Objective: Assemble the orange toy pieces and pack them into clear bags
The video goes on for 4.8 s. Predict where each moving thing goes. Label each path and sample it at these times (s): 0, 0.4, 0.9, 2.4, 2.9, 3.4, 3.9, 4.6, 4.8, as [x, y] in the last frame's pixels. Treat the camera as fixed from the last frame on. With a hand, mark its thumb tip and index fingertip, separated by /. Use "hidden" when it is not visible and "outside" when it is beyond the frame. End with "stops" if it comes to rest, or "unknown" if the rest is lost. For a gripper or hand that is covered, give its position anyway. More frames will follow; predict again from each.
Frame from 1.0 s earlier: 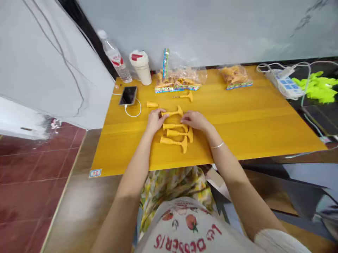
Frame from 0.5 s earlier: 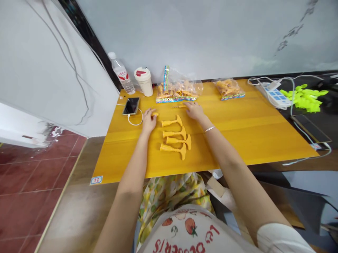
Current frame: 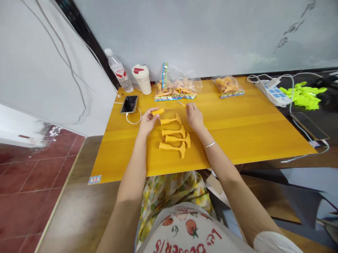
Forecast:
orange toy handle sleeve: [158, 112] [160, 113] [163, 114] [163, 115] [161, 113] [166, 116] [163, 114] [158, 111] [163, 113]
orange T-shaped toy head with metal screw: [186, 106] [182, 108] [180, 111] [179, 114] [177, 110] [182, 115] [180, 110] [170, 106] [174, 110]
left hand: [160, 115]/[158, 110] [162, 115]/[160, 111] [164, 116]/[164, 112] [164, 117]/[163, 113] [161, 116]/[160, 111] [167, 118]/[166, 114] [164, 116]/[162, 112] [159, 112]/[156, 110] [161, 115]/[160, 111]
right hand: [187, 110]/[185, 107] [185, 111]/[183, 108] [182, 114]/[178, 111] [178, 110]/[178, 120] [179, 114]/[178, 106] [184, 105]/[184, 119] [180, 112]/[179, 113] [178, 117]/[176, 118] [178, 121]/[176, 119]

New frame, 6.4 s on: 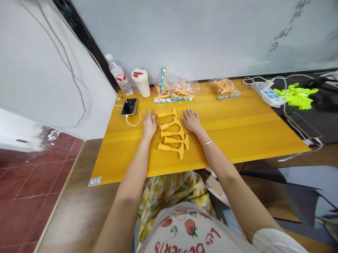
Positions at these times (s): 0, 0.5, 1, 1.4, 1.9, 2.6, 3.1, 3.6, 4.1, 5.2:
orange hammer-shaped toy: [177, 141] [177, 141] [177, 141] [177, 141] [177, 141] [177, 141] [177, 141] [177, 141] [177, 141] [179, 149]
orange hammer-shaped toy: [172, 149] [172, 149] [172, 149] [172, 149] [172, 149] [171, 153] [172, 163] hidden hidden [133, 160]
clear plastic bag with colorful header: [180, 82] [180, 82] [171, 92] [160, 106] [126, 154] [128, 154] [127, 153] [150, 157] [137, 156] [136, 156]
left hand: [156, 116]/[153, 110] [156, 121]/[154, 114] [156, 121]/[153, 115] [158, 128]/[147, 112] [145, 167]/[144, 153] [144, 162]/[144, 162] [146, 153]/[145, 154] [178, 166]/[178, 165] [161, 156]/[161, 152] [160, 157]/[163, 153]

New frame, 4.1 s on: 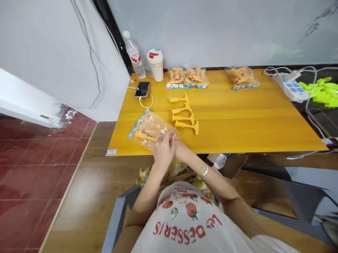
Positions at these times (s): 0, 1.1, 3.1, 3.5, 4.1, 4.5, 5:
orange hammer-shaped toy: [183, 118] [183, 118] [183, 118] [183, 118] [183, 120] [180, 125] [174, 131]
orange hammer-shaped toy: [187, 126] [188, 134] hidden hidden [156, 127] stops
orange hammer-shaped toy: hidden [147, 137] [154, 133] stops
clear plastic bag with colorful header: [152, 131] [152, 130] [159, 127] [156, 129] [155, 128] [158, 128] [158, 129]
left hand: [172, 136]/[172, 133] [172, 137]/[175, 134] [179, 138]/[182, 137] [176, 138]/[179, 136] [174, 139]/[178, 138] [178, 138]/[180, 138] [179, 139]/[181, 139]

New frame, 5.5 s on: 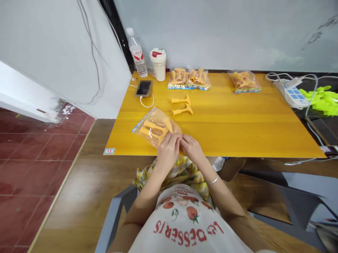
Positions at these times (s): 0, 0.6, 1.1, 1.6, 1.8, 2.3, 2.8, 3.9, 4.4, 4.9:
orange hammer-shaped toy: [183, 110] [183, 110] [183, 110] [183, 110] [183, 110] [179, 111] [205, 117] [182, 128] [171, 127] [162, 124]
orange hammer-shaped toy: [170, 127] [168, 123] [167, 121] [158, 122] [162, 119] [164, 121] [164, 121] hidden hidden hidden
clear plastic bag with colorful header: [157, 128] [165, 125] [164, 125] [159, 127] [161, 123] [161, 124] [161, 125] [165, 128] stops
left hand: [178, 139]/[181, 139] [184, 138]/[186, 138] [186, 137]/[188, 136] [183, 133]/[187, 130] [180, 132]/[184, 127] [180, 141]/[182, 142] [181, 137]/[179, 136] [185, 137]/[188, 137] [186, 138]/[188, 139] [184, 136]/[186, 136]
right hand: [180, 142]/[177, 141] [178, 134]/[174, 127] [179, 130]/[175, 128] [175, 132]/[172, 130] [177, 134]/[175, 132] [180, 113]/[174, 106] [207, 114]/[212, 103] [182, 139]/[185, 135] [182, 132]/[179, 128] [171, 134]/[169, 130]

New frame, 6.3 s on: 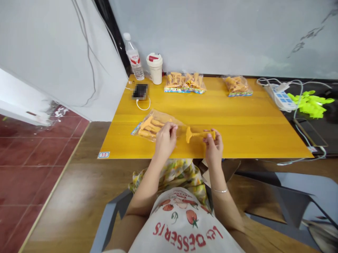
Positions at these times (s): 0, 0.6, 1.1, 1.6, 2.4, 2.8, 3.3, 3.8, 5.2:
clear plastic bag with colorful header: [157, 126] [163, 129] [168, 122] [169, 123] [180, 115] [176, 121] [175, 124] [175, 124] [181, 124]
left hand: [175, 127]/[176, 129] [183, 138]/[184, 138] [179, 136]/[177, 127] [184, 143]/[183, 128] [187, 102]/[185, 104] [166, 124]/[165, 127] [165, 142]/[165, 145] [167, 134]/[161, 138] [167, 138]/[169, 140]

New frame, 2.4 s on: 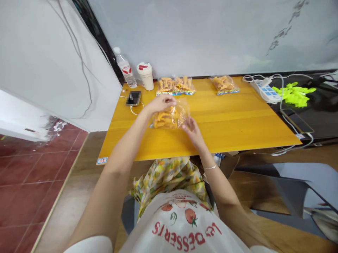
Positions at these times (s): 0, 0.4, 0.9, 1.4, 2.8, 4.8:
clear plastic bag with colorful header: [170, 115] [167, 121] [168, 125] [168, 125] [173, 125] [200, 84]
left hand: [176, 104]/[175, 106] [158, 126]/[159, 129] [159, 143]/[160, 146] [161, 136]/[156, 140] [161, 139]/[163, 140] [176, 106]/[176, 113]
right hand: [184, 124]/[187, 116] [179, 129]/[175, 132] [181, 137]/[179, 140] [181, 134]/[183, 136] [185, 138]/[184, 139] [202, 72]/[203, 74]

